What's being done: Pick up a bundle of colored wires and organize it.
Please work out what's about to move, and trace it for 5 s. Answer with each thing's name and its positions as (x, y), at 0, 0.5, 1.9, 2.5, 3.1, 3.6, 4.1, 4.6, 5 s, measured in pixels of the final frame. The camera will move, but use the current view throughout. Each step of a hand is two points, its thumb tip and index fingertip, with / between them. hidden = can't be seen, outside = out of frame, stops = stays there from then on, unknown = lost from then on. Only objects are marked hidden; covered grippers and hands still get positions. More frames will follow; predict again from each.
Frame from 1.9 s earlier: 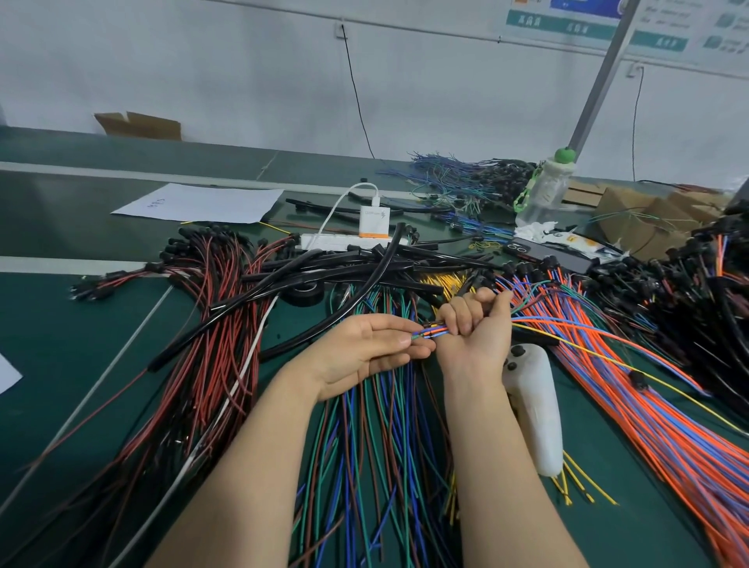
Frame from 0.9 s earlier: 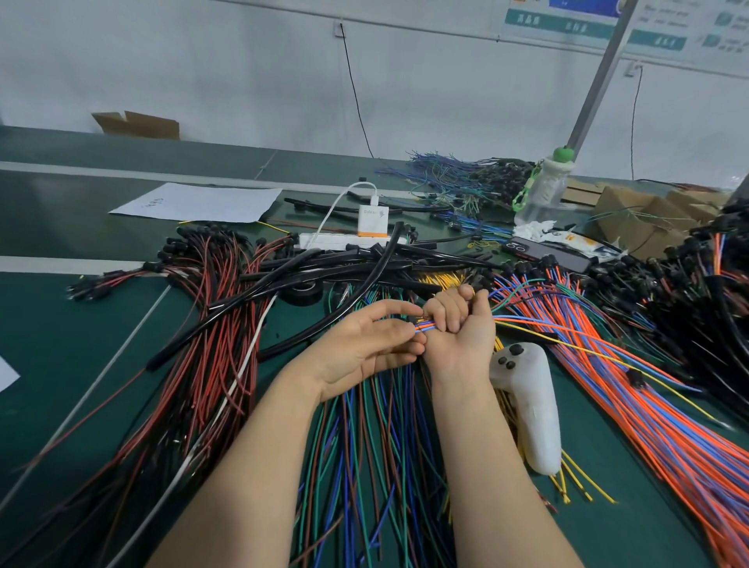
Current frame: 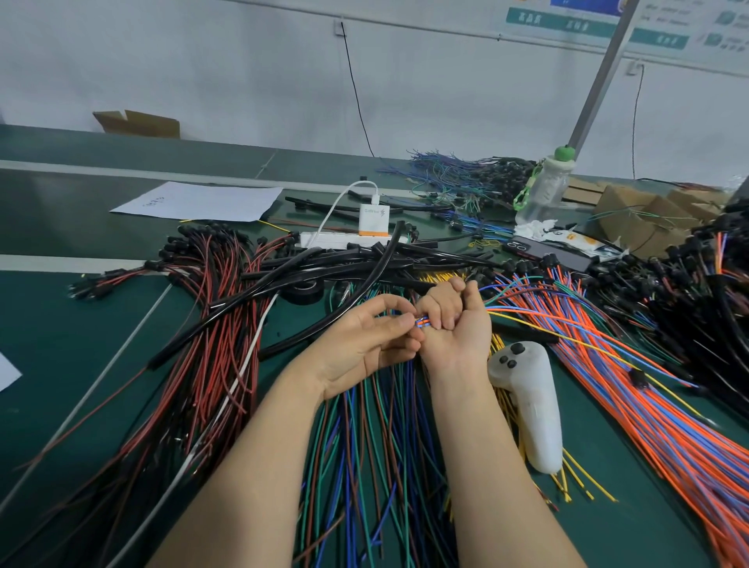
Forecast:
orange, blue and yellow wire bundle: (538, 316) (538, 316) (537, 301) (514, 294) (554, 318) (562, 320) (568, 325) (562, 333) (559, 338)
long black sleeve: (353, 297) (353, 297) (354, 290) (309, 291) (305, 309) (308, 311) (311, 313) (306, 322) (304, 319)
left hand: (412, 322)/(416, 313) (417, 327)/(411, 321) (342, 273)/(370, 289) (396, 290)/(404, 271) (395, 298)/(403, 294) (404, 307)/(410, 307) (407, 317)/(406, 315) (406, 312)/(412, 308) (402, 302)/(415, 296)
right hand: (466, 276)/(458, 289) (463, 280)/(455, 293) (441, 266)/(437, 292) (404, 287)/(413, 298) (506, 281)/(484, 289) (518, 281)/(493, 288) (516, 283)/(496, 291) (521, 286)/(496, 295) (519, 285)/(493, 296)

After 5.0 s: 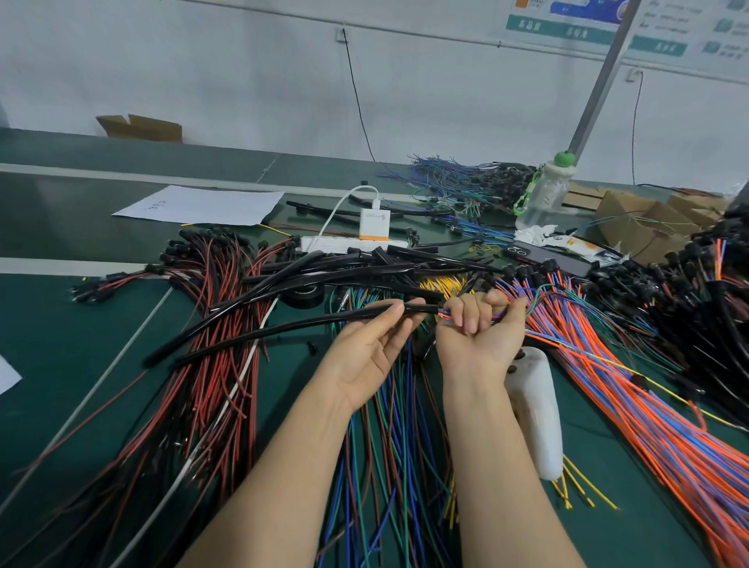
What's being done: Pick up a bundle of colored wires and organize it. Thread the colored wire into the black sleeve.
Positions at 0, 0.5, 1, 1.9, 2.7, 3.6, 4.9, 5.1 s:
long black sleeve: (304, 323) (301, 319) (302, 313) (308, 318) (305, 314) (305, 306) (315, 307) (316, 307)
left hand: (403, 307)/(416, 301) (398, 301)/(408, 292) (400, 301)/(407, 295) (417, 316)/(427, 318) (408, 309)/(416, 309) (409, 307)/(410, 299) (420, 322)/(419, 322) (420, 327)/(420, 325)
right hand: (519, 290)/(493, 301) (514, 291)/(487, 301) (516, 291)/(490, 302) (521, 292)/(493, 302) (520, 290)/(487, 301) (497, 294)/(487, 304) (503, 292)/(487, 302) (495, 291)/(485, 301)

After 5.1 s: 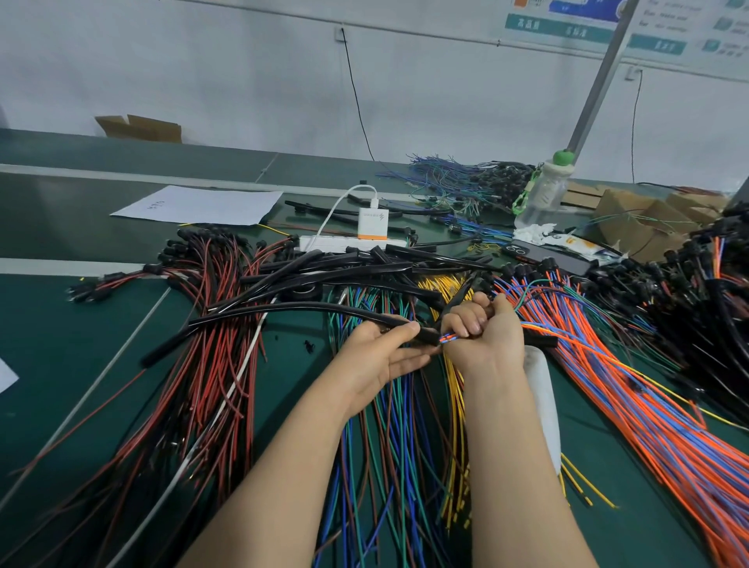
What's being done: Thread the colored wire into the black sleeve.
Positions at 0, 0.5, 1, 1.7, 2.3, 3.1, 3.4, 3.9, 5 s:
orange, blue and yellow wire bundle: (562, 335) (559, 341) (561, 343) (555, 347) (510, 324) (454, 306) (425, 311) (418, 310) (402, 300)
long black sleeve: (314, 306) (311, 313) (310, 319) (300, 321) (275, 326) (241, 334) (270, 320) (270, 326) (256, 324)
left hand: (418, 325)/(417, 324) (416, 317)/(421, 313) (421, 323)/(426, 319) (417, 314)/(423, 308) (398, 301)/(403, 298) (361, 292)/(362, 292) (390, 300)/(396, 299) (399, 305)/(406, 303) (377, 291)/(385, 289)
right hand: (493, 290)/(482, 299) (504, 291)/(490, 298) (516, 293)/(495, 302) (513, 294)/(484, 299) (463, 272)/(437, 285) (504, 285)/(487, 308) (453, 280)/(434, 307) (451, 277)/(429, 302) (456, 268)/(434, 293)

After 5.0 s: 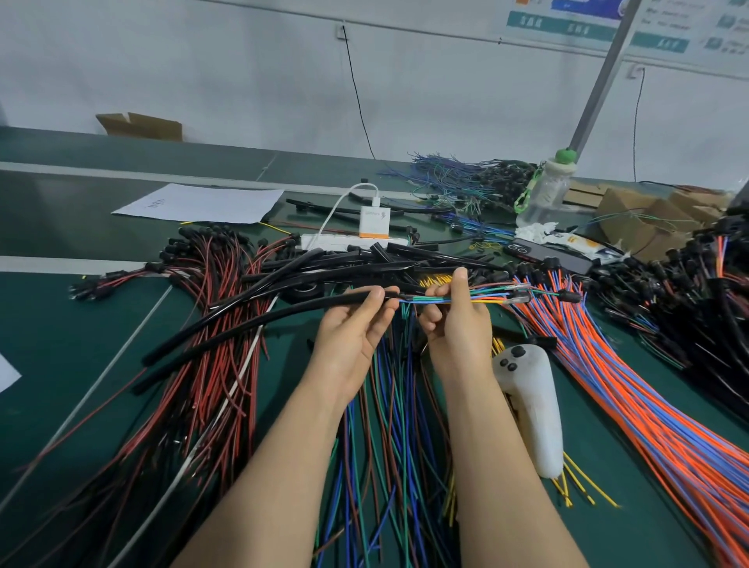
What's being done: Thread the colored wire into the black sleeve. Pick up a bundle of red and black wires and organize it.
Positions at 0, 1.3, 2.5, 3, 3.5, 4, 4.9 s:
orange, blue and yellow wire bundle: (404, 299) (393, 294) (323, 294) (468, 266) hidden hidden hidden
long black sleeve: (258, 322) (250, 330) (287, 308) (481, 133) hidden hidden hidden
long black sleeve: (231, 302) (231, 302) (231, 302) (231, 302) (231, 302) (231, 302) (211, 287)
left hand: (379, 290)/(387, 288) (378, 290)/(384, 286) (389, 285)/(395, 312) outside outside (611, 203)/(617, 205) (207, 289)/(208, 278)
right hand: (458, 267)/(436, 291) (456, 268)/(438, 277) (457, 271)/(427, 273) (602, 30)/(565, 47) outside (600, 225)/(597, 211) (228, 302)/(253, 296)

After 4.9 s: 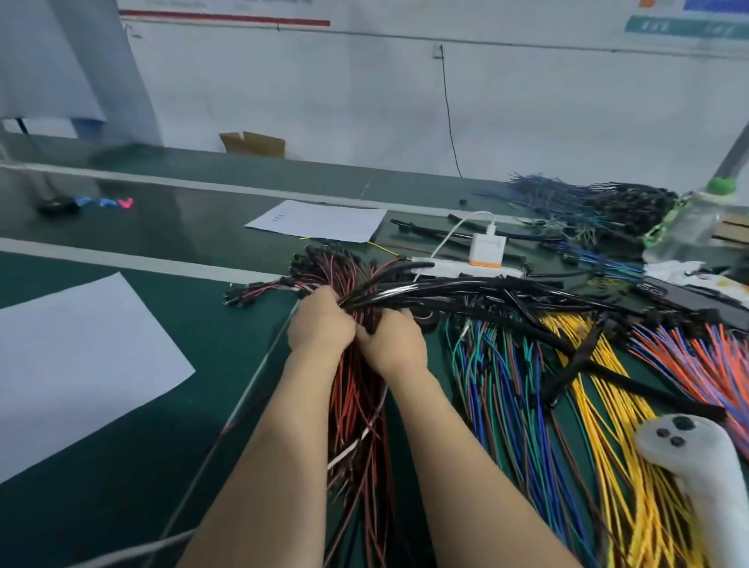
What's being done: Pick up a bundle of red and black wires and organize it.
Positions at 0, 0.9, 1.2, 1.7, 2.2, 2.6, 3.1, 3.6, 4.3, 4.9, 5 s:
red and black wire with connector: hidden (394, 310) (485, 325) (436, 399) (428, 407) (471, 398) (481, 408) (487, 419) (480, 417) stops
green and blue wire bundle: hidden hidden hidden hidden (491, 420) (556, 383) (512, 415) (500, 422) stops
left hand: (338, 309)/(337, 298) (379, 255)/(411, 273) (504, 223)/(517, 218) (433, 325)/(446, 333) (426, 336)/(435, 343) (493, 302)/(519, 327) (515, 362)/(519, 367) (534, 347)/(551, 367) (523, 355)/(538, 369) (518, 361)/(526, 373) (515, 359)/(521, 369)
right hand: (355, 323)/(372, 319) (412, 317)/(426, 332) (534, 335)/(531, 356) (481, 365)/(513, 349) (479, 361)/(495, 381) (543, 283)/(545, 275) (518, 340)/(520, 341) (533, 327)/(507, 341) (544, 336)/(536, 352) (546, 342)/(547, 350) (550, 343)/(554, 353)

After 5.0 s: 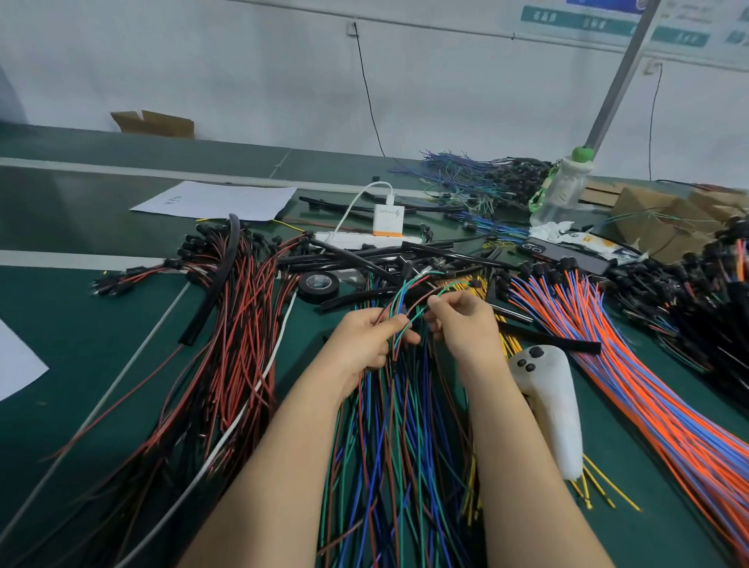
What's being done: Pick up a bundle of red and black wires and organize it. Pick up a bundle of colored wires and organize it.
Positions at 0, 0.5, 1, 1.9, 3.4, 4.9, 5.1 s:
green and blue wire bundle: (390, 375) (391, 375) (385, 377) (385, 377) (381, 382) (365, 373) (356, 371)
thin brown wire: hidden hidden hidden hidden (460, 407) (362, 414) (347, 409)
left hand: (402, 316)/(407, 324) (407, 319)/(412, 333) (404, 309)/(411, 323) (405, 314)/(411, 329) (388, 302)/(401, 314) (416, 323)/(425, 333) (378, 308)/(380, 325)
right hand: (432, 297)/(433, 305) (418, 285)/(428, 300) (432, 288)/(435, 299) (421, 293)/(419, 306) (442, 318)/(448, 324) (430, 296)/(417, 300) (418, 290)/(412, 297)

